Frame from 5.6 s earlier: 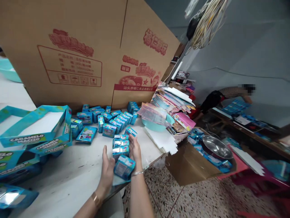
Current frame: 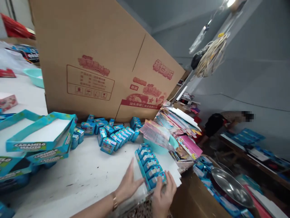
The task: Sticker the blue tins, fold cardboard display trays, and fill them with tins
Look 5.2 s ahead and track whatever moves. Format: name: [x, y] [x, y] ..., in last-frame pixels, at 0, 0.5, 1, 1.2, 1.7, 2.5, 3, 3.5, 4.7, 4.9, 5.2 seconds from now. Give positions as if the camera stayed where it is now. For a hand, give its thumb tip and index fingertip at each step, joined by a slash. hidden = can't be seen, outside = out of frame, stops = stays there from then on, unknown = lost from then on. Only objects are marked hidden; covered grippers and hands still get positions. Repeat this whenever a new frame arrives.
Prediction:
row of blue tins: [115, 141] [115, 140] [113, 154] [112, 166] [110, 168] [110, 168] [114, 172] [86, 182] [77, 206] [75, 211] [72, 212]
blue cardboard display tray: [43, 132] [43, 132] [43, 132] [43, 132] [38, 133] [60, 209] [60, 209] [60, 209] [70, 208] stops
left hand: [142, 177]/[134, 156] [120, 152]/[106, 143] [95, 146]/[96, 146] [93, 143]/[99, 149] [64, 187]/[75, 178] outside/[47, 204] unknown
right hand: [158, 177]/[163, 170] [125, 125]/[129, 125] [122, 146]/[124, 146] [119, 164]/[120, 158] [29, 145]/[34, 140] [111, 204]/[110, 192] [126, 162]/[116, 157] unknown

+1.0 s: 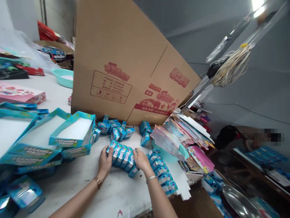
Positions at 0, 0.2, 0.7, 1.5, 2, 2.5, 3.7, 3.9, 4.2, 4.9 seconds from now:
row of blue tins: [122, 156] [121, 168] [118, 169] [118, 169] [122, 174] [97, 180] [87, 202] [84, 207] [82, 207] [94, 206]
blue cardboard display tray: [75, 130] [75, 130] [70, 130] [86, 203] [86, 203] [86, 203] [88, 204] stops
pair of blue tins: hidden hidden hidden [116, 153] [116, 153] [116, 153] [116, 153] [116, 153] [118, 154] [104, 161]
left hand: [111, 147]/[110, 146] [109, 144]/[113, 150] [90, 183]/[95, 176] outside/[74, 196] unknown
right hand: [134, 150]/[134, 149] [132, 168]/[132, 162] [66, 141]/[69, 137] [128, 208]/[127, 195] [139, 167]/[128, 160] unknown

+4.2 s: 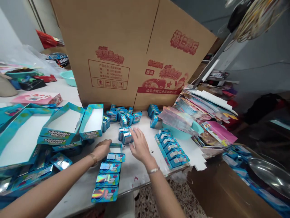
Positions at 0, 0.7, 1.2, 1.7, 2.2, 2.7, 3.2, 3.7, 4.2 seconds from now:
row of blue tins: [109, 176] [118, 175] [121, 179] [112, 176] [160, 156] hidden hidden hidden hidden
blue cardboard display tray: [109, 172] [109, 171] [106, 174] [105, 171] [156, 152] [157, 154] stops
pair of blue tins: [126, 135] [115, 141] [111, 150] [111, 146] [152, 137] hidden hidden hidden hidden
blue cardboard display tray: [92, 121] [92, 121] [92, 121] [92, 121] [92, 121] [89, 121] [121, 148] [121, 165] [121, 165]
blue candy tin: [61, 162] [61, 162] [61, 162] [61, 162] [61, 162] [61, 162] [61, 162] [62, 168] [82, 169]
blue candy tin: [39, 180] [39, 180] [39, 180] [39, 180] [39, 180] [39, 180] [39, 180] [39, 180] [70, 182]
left hand: [108, 149]/[111, 146] [106, 145]/[111, 142] [102, 145]/[107, 142] unknown
right hand: [130, 144]/[128, 131] [116, 148]/[120, 129] [101, 160]/[105, 136] [103, 171]/[112, 147] [159, 155]/[155, 144] [81, 144]/[84, 128] [112, 172]/[110, 175] [50, 182]/[65, 162] [79, 177]/[85, 164]

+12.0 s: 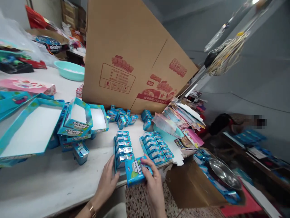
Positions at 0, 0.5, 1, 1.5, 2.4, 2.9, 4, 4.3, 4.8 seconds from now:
blue cardboard display tray: [122, 154] [123, 156] [125, 152] [131, 150] [142, 140] stops
blue candy tin: [138, 170] [125, 171] [129, 162] [131, 162] hidden hidden hidden hidden hidden
row of five blue tins: [123, 147] [124, 145] [124, 145] [129, 143] hidden hidden hidden hidden hidden
blue cardboard display tray: [77, 116] [77, 116] [77, 116] [77, 116] [102, 110] [110, 161] stops
stack of empty blue display trays: [29, 128] [29, 128] [29, 128] [29, 128] [29, 128] [29, 128] [61, 113] [63, 111] [63, 111]
left hand: [119, 170]/[116, 156] [116, 173]/[117, 157] [120, 179]/[119, 160] [126, 166]/[122, 150] outside outside outside outside outside
right hand: [143, 167]/[141, 161] [128, 170]/[131, 161] [121, 169]/[129, 156] [126, 169]/[129, 155] [79, 143]/[79, 136] [43, 193]/[50, 164] [34, 146]/[18, 135] outside outside

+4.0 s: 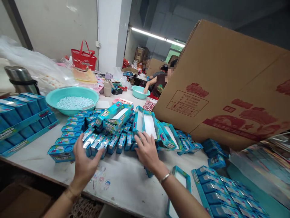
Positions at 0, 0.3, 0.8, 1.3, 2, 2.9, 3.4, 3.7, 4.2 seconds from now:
row of five blue tins: [102, 144] [101, 144] [100, 144] [100, 157] [106, 161] [160, 187] [185, 179] [188, 180] [185, 181]
left hand: [103, 145]/[85, 132] [109, 153]/[84, 148] [105, 151]/[84, 141] [108, 168]/[82, 154] [84, 169]/[77, 162] [147, 184]/[139, 163] [178, 158]/[181, 158] [182, 162]/[180, 157] [175, 156]/[173, 153]
right hand: [138, 147]/[134, 137] [110, 150]/[119, 133] [107, 153]/[113, 140] [107, 165]/[115, 148] [133, 150]/[121, 150] [172, 164]/[164, 151] [203, 172]/[196, 165] [203, 174]/[196, 165] [206, 178]/[194, 167]

